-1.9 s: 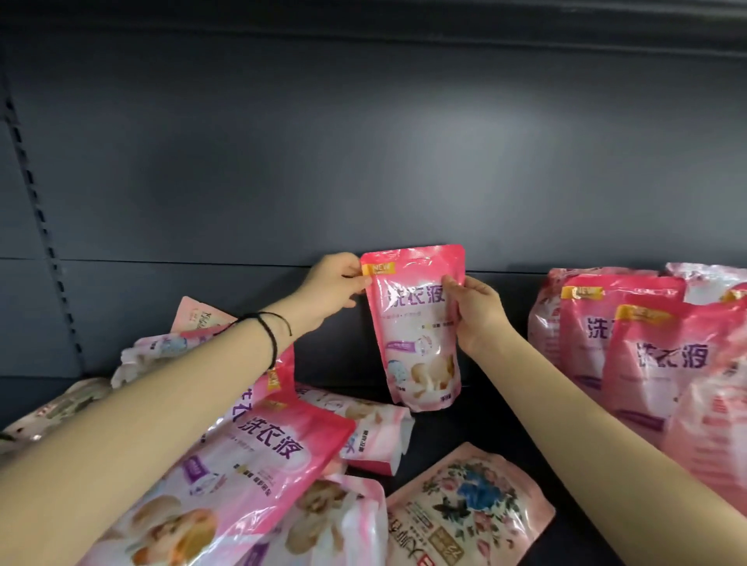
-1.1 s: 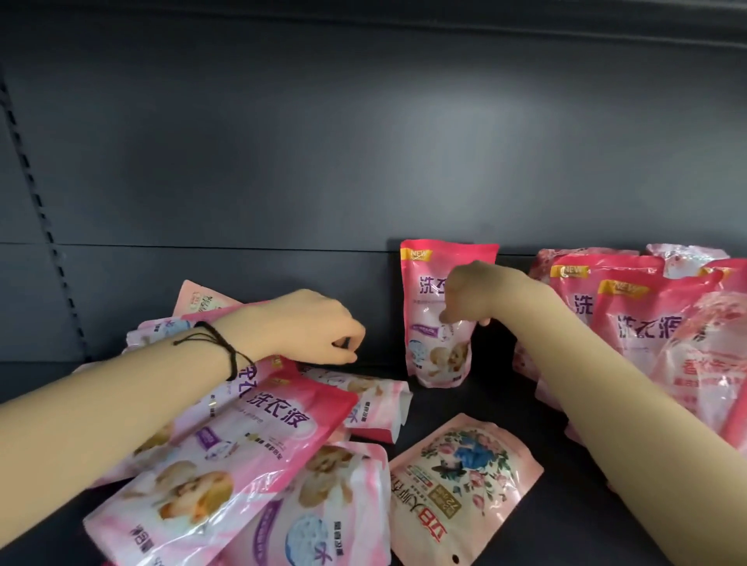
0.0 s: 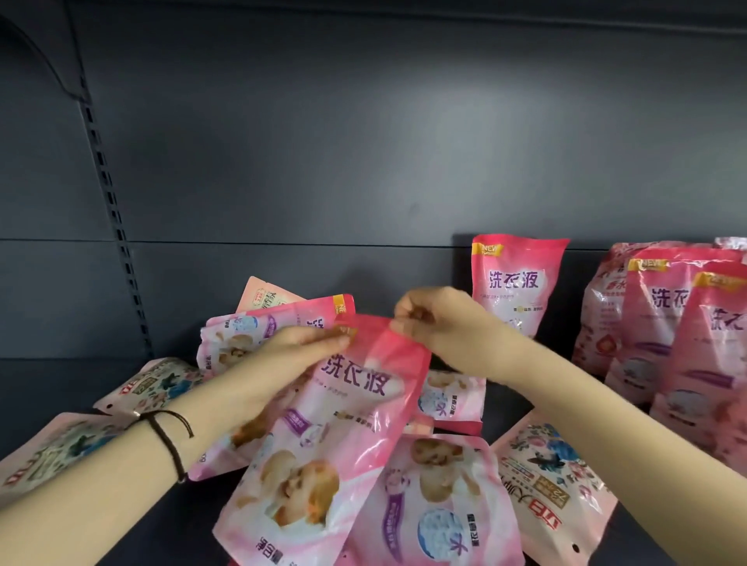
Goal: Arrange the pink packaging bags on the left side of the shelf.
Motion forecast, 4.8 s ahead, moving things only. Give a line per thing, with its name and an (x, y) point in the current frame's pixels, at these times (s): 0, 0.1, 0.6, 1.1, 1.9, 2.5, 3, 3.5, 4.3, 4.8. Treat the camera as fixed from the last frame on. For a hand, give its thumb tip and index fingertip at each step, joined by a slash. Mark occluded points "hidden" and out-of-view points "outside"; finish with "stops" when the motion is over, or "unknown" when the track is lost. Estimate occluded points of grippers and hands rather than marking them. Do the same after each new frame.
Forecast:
pink detergent pouch: (327, 438) (332, 429) (436, 302) (542, 312) (537, 316) stops
small peach floral pouch: (549, 484) (549, 484) (549, 484) (549, 484) (549, 484) (555, 491) (584, 409) (598, 374) (610, 365) (610, 365)
left hand: (352, 340)/(355, 337) (346, 329)/(354, 324) (415, 229)/(413, 227) (519, 257)/(519, 250) (539, 402)/(503, 382) (562, 461)/(519, 444) (548, 395)/(526, 387) (573, 318)/(566, 299) (455, 430)/(422, 419) (332, 393)/(316, 379)
right hand: (387, 320)/(398, 333) (386, 303)/(396, 317) (495, 251)/(486, 256) (579, 263)/(592, 276) (554, 357)/(565, 353) (496, 453)/(505, 455) (593, 348)/(584, 360) (644, 354)/(645, 336) (576, 412)/(562, 396) (419, 380)/(418, 369)

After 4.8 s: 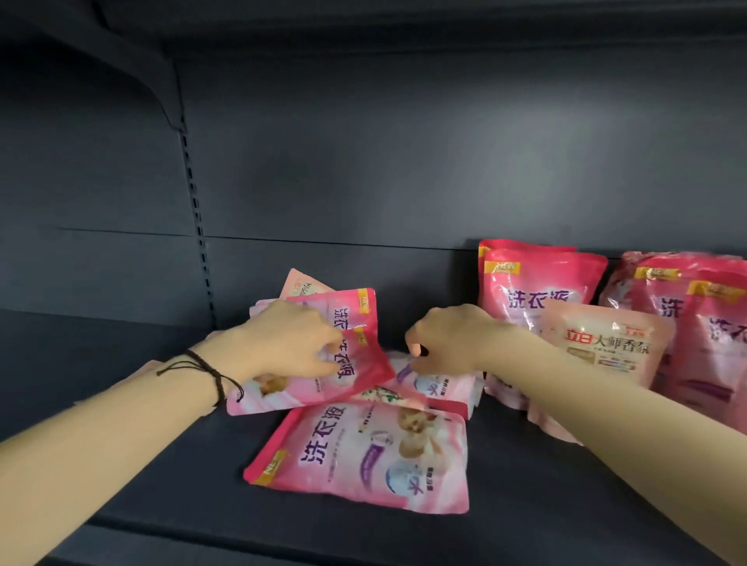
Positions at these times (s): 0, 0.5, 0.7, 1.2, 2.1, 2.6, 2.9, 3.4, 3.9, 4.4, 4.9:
pink detergent pouch: (432, 383) (432, 384) (432, 380) (438, 352) (408, 300) stops
pink detergent pouch: (368, 455) (368, 455) (368, 455) (368, 455) (368, 455) (368, 455) (368, 455) (368, 455) (381, 474) (439, 385) (583, 386)
left hand: (338, 363)/(329, 352) (392, 340)/(393, 331) (394, 339)/(392, 333) (401, 306)/(402, 311) (386, 264)/(392, 267) (366, 359)/(369, 354) (353, 395)/(345, 384) (303, 420)/(267, 433) (305, 410)/(309, 418) (400, 279)/(400, 283) (543, 415)/(531, 396)
right hand: (411, 360)/(415, 353) (403, 346)/(414, 357) (391, 345)/(406, 350) (442, 290)/(439, 305) (439, 276)/(438, 228) (417, 291)/(415, 280) (410, 368)/(418, 373) (391, 419)/(401, 416) (383, 408)/(418, 414) (473, 347)/(479, 355) (638, 376)/(630, 384)

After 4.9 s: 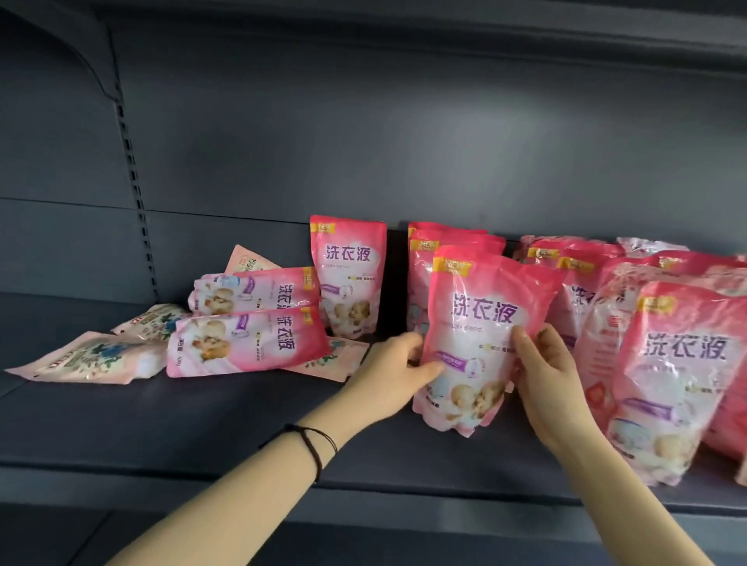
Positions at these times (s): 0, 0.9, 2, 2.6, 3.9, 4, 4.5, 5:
pink detergent pouch: (247, 342) (247, 342) (246, 326) (193, 290) stops
small peach floral pouch: (330, 358) (330, 358) (330, 358) (330, 358) (330, 358) (330, 358) (325, 367) (337, 294)
left hand: (443, 362)/(437, 349) (285, 362)/(275, 356) (285, 291)/(292, 284) (175, 252)/(186, 250) (315, 348)/(307, 344) (316, 336)/(306, 333) (317, 343)/(305, 329) (315, 287)/(322, 289)
right hand: (513, 329)/(507, 335) (339, 361)/(361, 354) (311, 282)/(312, 290) (233, 244)/(256, 257) (346, 341)/(362, 333) (338, 337)/(357, 335) (321, 340)/(330, 335) (362, 279)/(355, 285)

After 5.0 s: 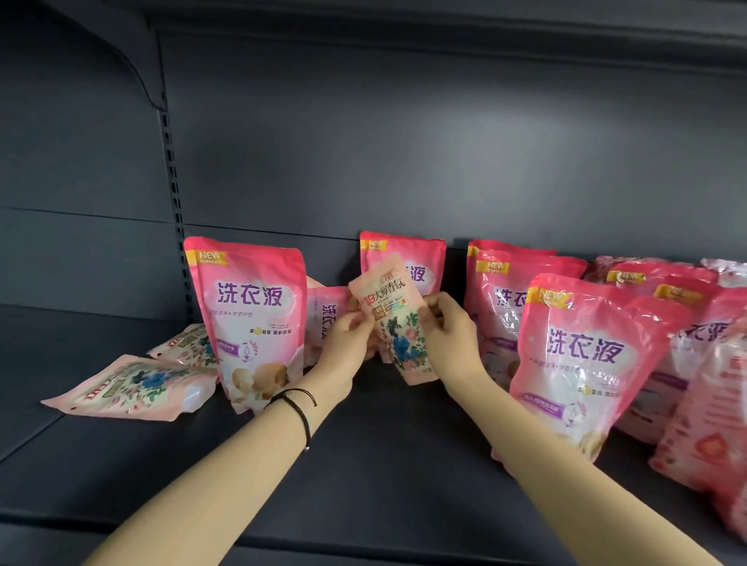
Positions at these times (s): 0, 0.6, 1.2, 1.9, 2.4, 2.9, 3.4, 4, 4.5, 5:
pink detergent pouch: (251, 321) (251, 321) (251, 321) (247, 327) (291, 335) (417, 357) (388, 338) stops
pink detergent pouch: (327, 313) (327, 313) (327, 313) (327, 313) (327, 313) (327, 313) (327, 313) (327, 313) (284, 318) (283, 319)
left hand: (371, 312)/(378, 314) (381, 324)/(373, 316) (294, 396)/(260, 386) (213, 314)/(222, 306) (260, 321)/(262, 323) (371, 337)/(381, 341) (314, 380)/(295, 373) (214, 337)/(213, 326) (271, 285)/(267, 289) (258, 303)/(256, 301)
right hand: (426, 305)/(420, 312) (425, 348)/(445, 328) (389, 377)/(401, 350) (298, 332)/(297, 348) (366, 340)/(346, 346) (482, 358)/(472, 377) (369, 411)/(398, 432) (273, 363)/(299, 357) (318, 288)/(336, 286) (324, 294)/(338, 287)

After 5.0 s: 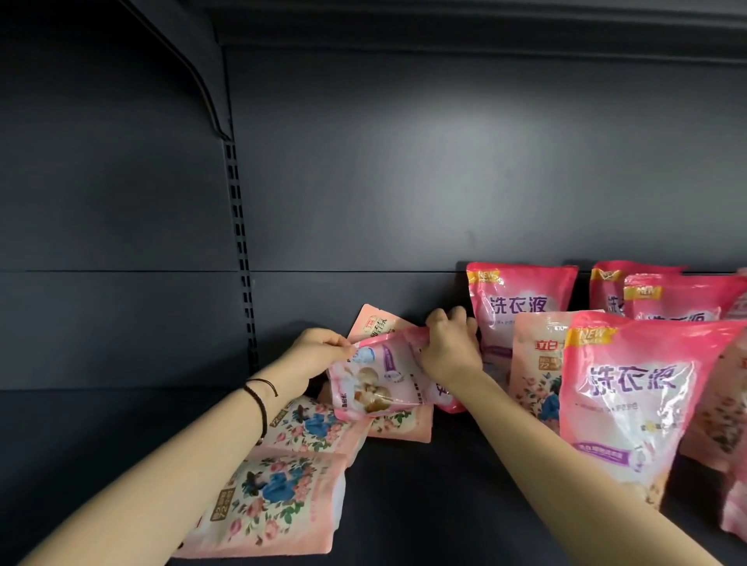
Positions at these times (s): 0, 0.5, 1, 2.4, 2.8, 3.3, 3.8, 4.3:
pink detergent pouch: (391, 373) (383, 372) (358, 352) (688, 474) (720, 478) stops
small peach floral pouch: (379, 323) (379, 323) (379, 323) (379, 323) (379, 323) (379, 323) (382, 346) (378, 342)
left hand: (350, 356)/(350, 354) (329, 370)/(322, 361) (342, 301)/(352, 299) (689, 492)/(638, 496) (510, 565)/(461, 520) (352, 450)/(324, 430) (352, 359)/(333, 346) (351, 353)/(334, 348)
right hand: (423, 336)/(434, 326) (439, 315)/(439, 300) (343, 269)/(327, 266) outside outside (419, 446)/(434, 420) (397, 351)/(404, 318) (409, 326)/(400, 322)

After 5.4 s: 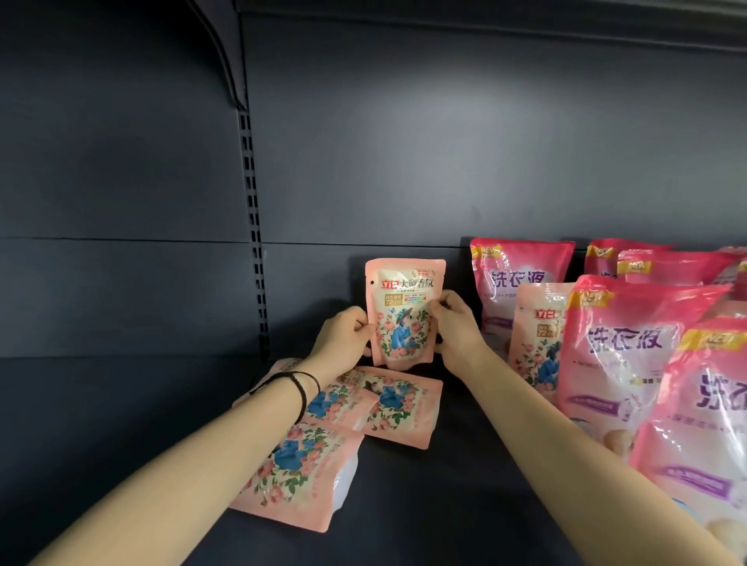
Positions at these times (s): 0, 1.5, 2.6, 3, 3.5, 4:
small peach floral pouch: (404, 313) (388, 298) stops
small peach floral pouch: (394, 404) (397, 391) (430, 346) (430, 339) stops
small peach floral pouch: (330, 405) (330, 405) (330, 405) (330, 405) (330, 405) (296, 390)
left hand: (370, 323)/(370, 331) (319, 336)/(313, 337) (381, 342)/(373, 347) (296, 367)/(277, 351) (266, 373)/(247, 377) (274, 361)/(269, 374)
right hand: (432, 303)/(422, 304) (346, 336)/(353, 338) (398, 287)/(390, 281) (355, 336)/(347, 326) (300, 376)/(323, 376) (292, 356)/(290, 359)

